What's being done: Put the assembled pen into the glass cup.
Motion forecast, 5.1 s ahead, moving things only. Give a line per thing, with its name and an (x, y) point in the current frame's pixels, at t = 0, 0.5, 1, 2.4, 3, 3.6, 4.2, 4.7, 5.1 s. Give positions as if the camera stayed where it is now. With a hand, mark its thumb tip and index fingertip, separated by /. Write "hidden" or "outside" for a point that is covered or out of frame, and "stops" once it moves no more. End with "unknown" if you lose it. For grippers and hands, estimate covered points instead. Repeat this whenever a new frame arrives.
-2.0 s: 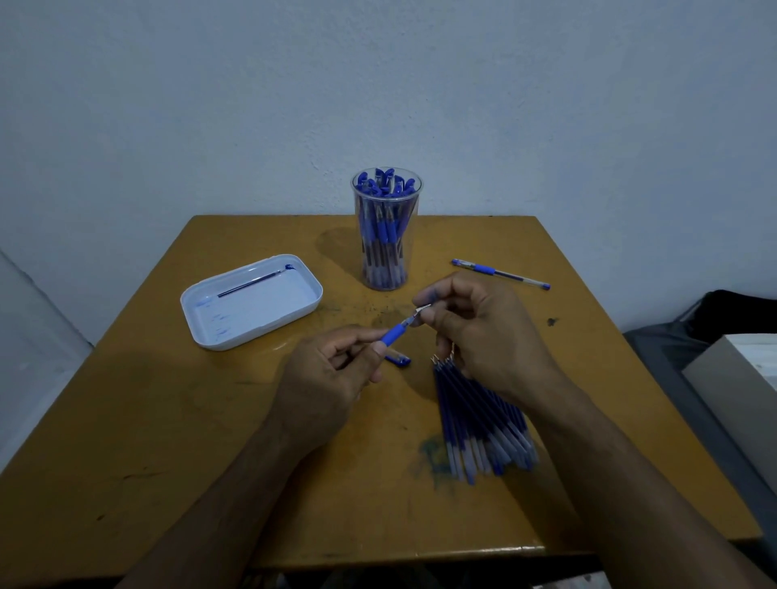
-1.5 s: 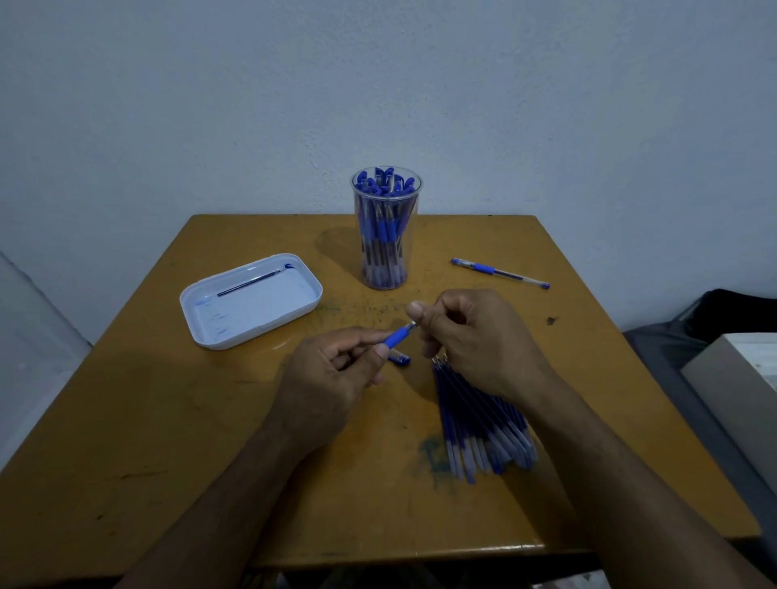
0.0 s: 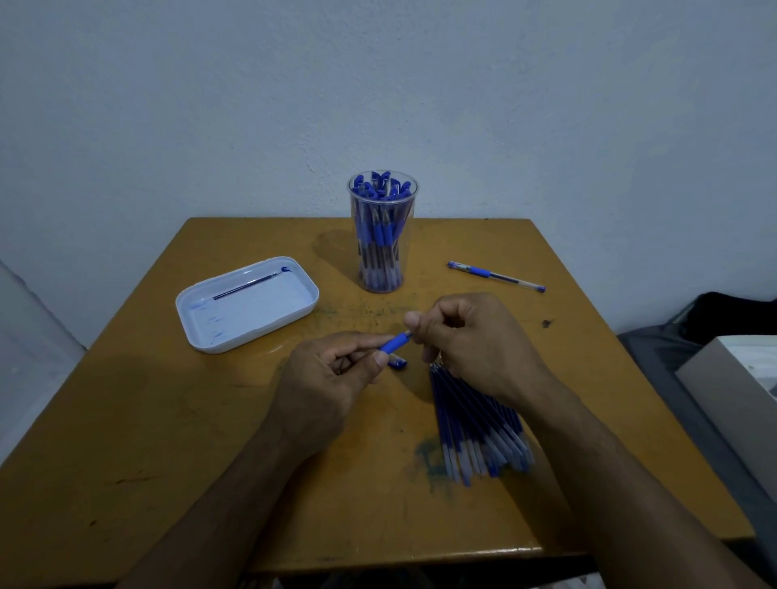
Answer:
clear pen with blue grip: (388, 347) (386, 344) (347, 318) (385, 333) (407, 306) (424, 102) hidden hidden hidden
clear pen with blue grip: (490, 274) (490, 274) (490, 274) (490, 274) (490, 274) (490, 274) (512, 276) (526, 277) (525, 281)
blue pen cap: (396, 362) (396, 362) (377, 356) (418, 305) (438, 271) (454, 36) hidden hidden hidden
silver pen tip cone: (410, 332) (409, 329) (368, 291) hidden hidden hidden hidden hidden hidden
left hand: (380, 354)/(393, 334) (378, 347)/(382, 320) (343, 325)/(345, 305) (375, 345)/(383, 318) (376, 338)/(376, 304) (382, 328)/(379, 299) stops
right hand: (409, 314)/(419, 339) (414, 318)/(413, 328) (383, 349)/(399, 353) (416, 306)/(419, 300) (426, 279)/(435, 256) (451, 68)/(454, 23) (396, 174)/(396, 190) (467, 272)/(466, 254) (478, 286)/(472, 282)

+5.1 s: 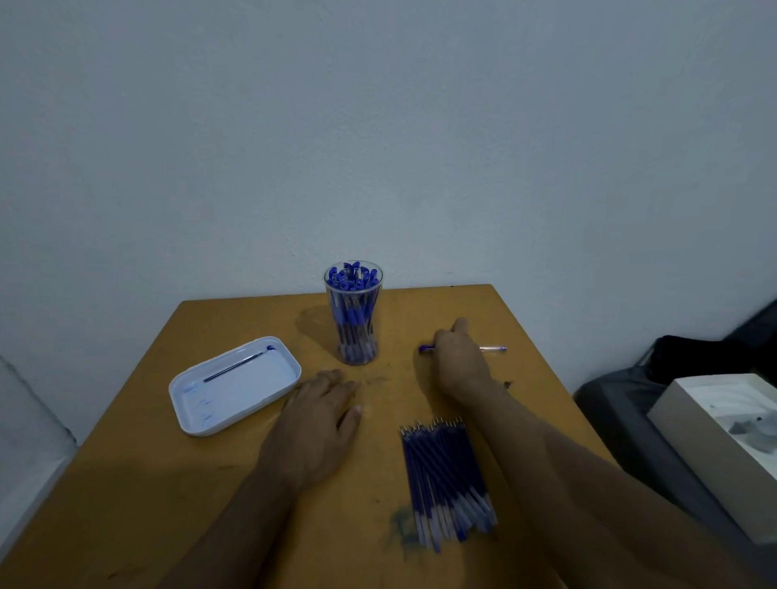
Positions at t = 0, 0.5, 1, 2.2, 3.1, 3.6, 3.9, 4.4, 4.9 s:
clear pen with blue grip: (482, 349) (456, 343) (340, 468) (348, 431) (332, 413) (326, 413) (328, 422) (343, 436) (335, 434)
blue pen cap: (426, 349) (412, 320) (358, 409) (359, 415) (373, 398) (333, 448) (333, 455) stops
silver pen tip cone: hidden hidden hidden hidden (341, 398) (336, 397) (341, 408) (359, 427) (359, 418)
left hand: (357, 401)/(356, 374) (352, 402)/(350, 379) (335, 421)/(354, 437) (346, 434)/(362, 442) (328, 418)/(341, 430) (326, 419)/(340, 412) (329, 431)/(337, 427) (344, 446)/(349, 422) (343, 439)/(347, 422)
right hand: (445, 352)/(440, 348) (432, 334)/(426, 328) (351, 407)/(355, 406) (361, 408)/(358, 412) (387, 380)/(382, 380) (346, 426)/(356, 439) (366, 403)/(360, 410) (357, 404)/(366, 434) (347, 414)/(356, 402)

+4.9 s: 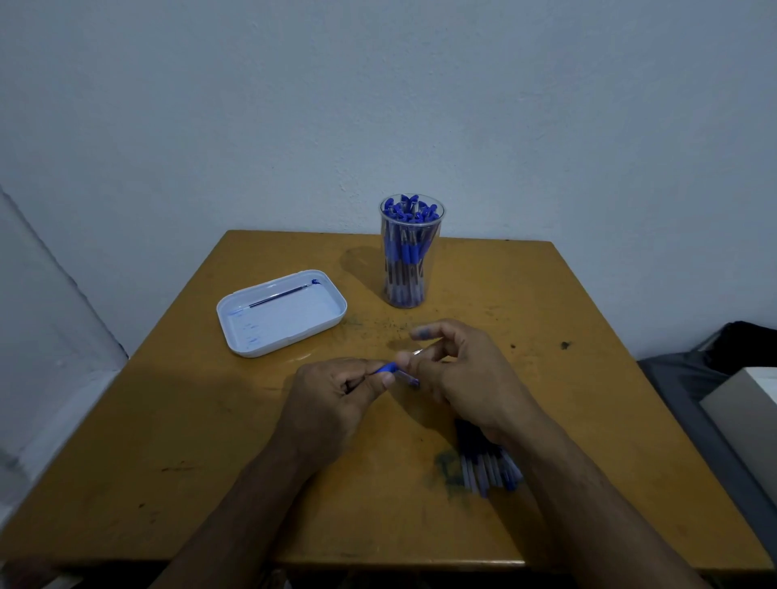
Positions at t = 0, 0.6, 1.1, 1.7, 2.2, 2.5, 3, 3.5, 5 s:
clear pen with blue grip: (381, 370) (385, 371) (384, 369) (381, 359) (373, 348) (374, 349) (375, 350) (380, 357) (384, 361)
silver pen tip cone: (414, 353) (410, 356) (413, 353) (428, 333) hidden hidden hidden (401, 395) (401, 395)
thin blue ink refill: hidden hidden hidden (404, 342) (393, 329) (394, 330) (396, 331) (408, 329) (507, 407)
left hand: (393, 373)/(398, 358) (393, 376)/(400, 360) (392, 374)/(398, 358) (383, 363)/(392, 356) (372, 353)/(381, 350) (376, 354)/(385, 350) (375, 357)/(385, 352) (377, 363)/(389, 355) (380, 366)/(391, 366)
right hand: (399, 349)/(407, 339) (414, 350)/(414, 355) (412, 347)/(412, 348) (427, 331)/(425, 334) (397, 383)/(397, 375) (398, 383)/(395, 374) (400, 384)/(400, 373) (417, 324)/(402, 335) (505, 381)/(500, 385)

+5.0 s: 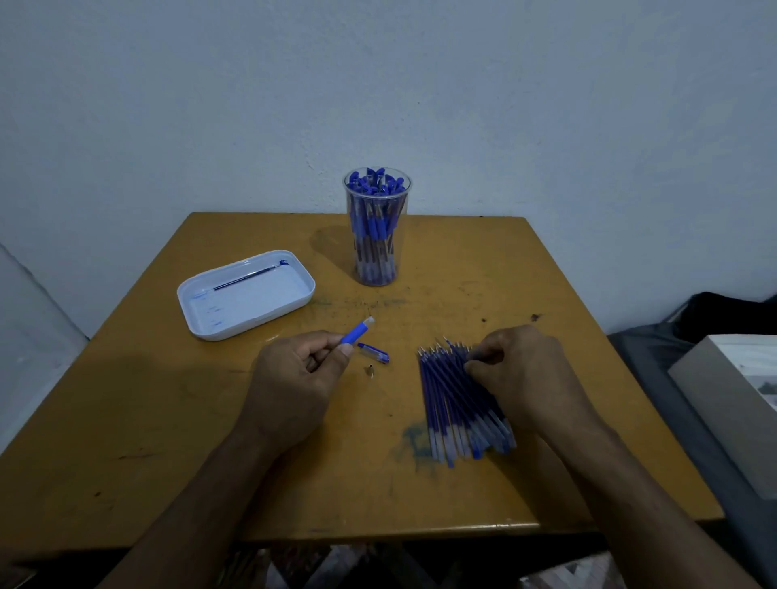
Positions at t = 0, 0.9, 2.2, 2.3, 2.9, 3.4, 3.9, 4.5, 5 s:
clear pen with blue grip: (350, 338) (350, 338) (96, 276) (97, 273) (274, 286) (357, 324) (367, 331) (374, 334) (332, 303)
silver pen tip cone: (370, 370) (370, 370) (370, 370) (370, 370) (370, 370) (370, 370) (370, 370) (370, 370) (394, 337)
thin blue ink refill: (246, 277) (246, 277) (224, 290) (223, 287) (307, 262) (442, 269) (447, 269) (406, 307) (342, 274)
left hand: (346, 343)/(357, 342) (345, 344)/(355, 344) (93, 281)/(106, 274) (92, 278)/(106, 271) (273, 296)/(281, 284) (355, 332)/(365, 320) (366, 339)/(375, 323) (369, 344)/(378, 320) (325, 312)/(342, 303)
right hand: (473, 353)/(469, 358) (471, 355)/(469, 359) (226, 281)/(229, 278) (227, 280)/(226, 276) (306, 288)/(307, 295) (420, 279)/(412, 290) (424, 278)/(413, 288) (401, 304)/(401, 325) (375, 359)/(361, 356)

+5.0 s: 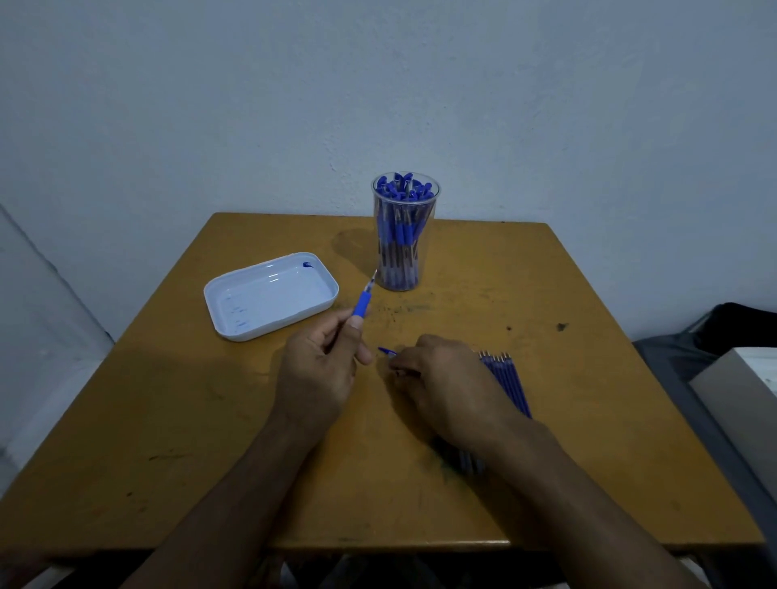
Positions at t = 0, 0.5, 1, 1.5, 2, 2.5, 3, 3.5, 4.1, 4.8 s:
clear pen with blue grip: (361, 308) (400, 341) (404, 347) (406, 349) (406, 352) (405, 351) (403, 350) (398, 344) (367, 318) (405, 334)
blue pen cap: (388, 352) (388, 352) (388, 352) (388, 352) (388, 352) (388, 352) (388, 352) (388, 352) (396, 346) (440, 309)
silver pen tip cone: (422, 346) (450, 309) (437, 322) (427, 335) (431, 338) (427, 337) (425, 336) (419, 330) (386, 290) hidden
thin blue ink refill: (371, 281) (424, 321) hidden hidden hidden hidden hidden hidden hidden hidden
left hand: (354, 317)/(370, 309) (395, 350)/(404, 334) (398, 356)/(407, 336) (399, 356)/(409, 336) (399, 360)/(408, 337) (398, 359)/(408, 337) (398, 358)/(406, 332) (392, 351)/(398, 326) (363, 329)/(366, 307) (392, 351)/(395, 323)
right hand: (402, 366)/(386, 362) (455, 306)/(447, 305) (446, 316)/(437, 319) (435, 322)/(432, 326) (434, 320)/(440, 342) (431, 327)/(428, 330) (430, 329)/(429, 337) (423, 322)/(421, 316) (393, 349)/(401, 343) (440, 310)/(442, 286)

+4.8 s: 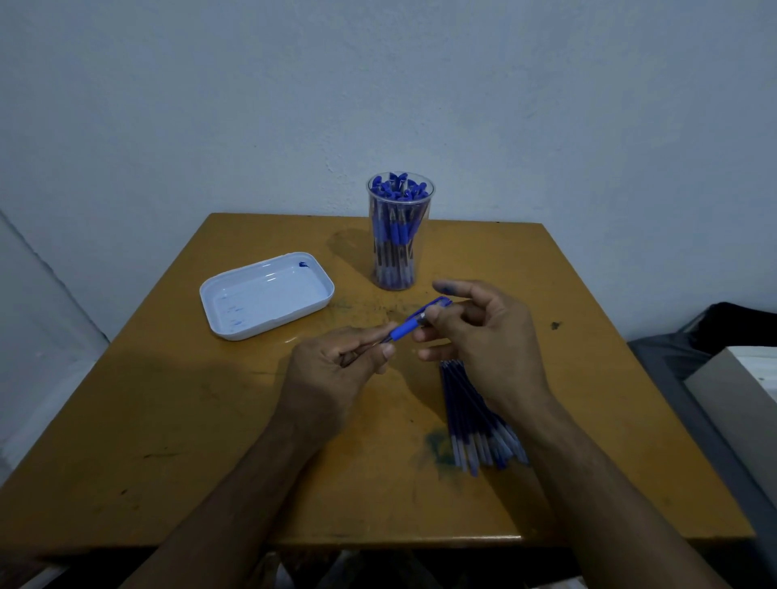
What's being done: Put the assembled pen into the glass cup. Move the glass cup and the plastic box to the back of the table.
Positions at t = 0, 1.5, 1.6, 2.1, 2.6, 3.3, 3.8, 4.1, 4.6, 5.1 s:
clear pen with blue grip: (399, 332) (443, 133) (445, 100) (405, 175) hidden hidden hidden hidden hidden hidden
blue pen cap: (435, 307) (476, 67) (477, 27) (412, 147) hidden hidden hidden hidden hidden hidden
left hand: (387, 348)/(390, 321) (397, 327)/(390, 291) (400, 326)/(394, 296) (397, 326)/(393, 301) (396, 325)/(391, 300) (385, 231)/(361, 173) (434, 199)/(416, 152) (450, 185)/(433, 142) (434, 225)/(416, 176) (269, 300)/(247, 277)
right hand: (435, 307)/(437, 284) (463, 110)/(482, 51) (463, 76)/(481, 14) (417, 156)/(410, 149) (417, 180)/(409, 176) (409, 223)/(445, 177) (456, 195)/(487, 158) (469, 180)/(499, 149) (459, 215)/(482, 193) (290, 302)/(318, 271)

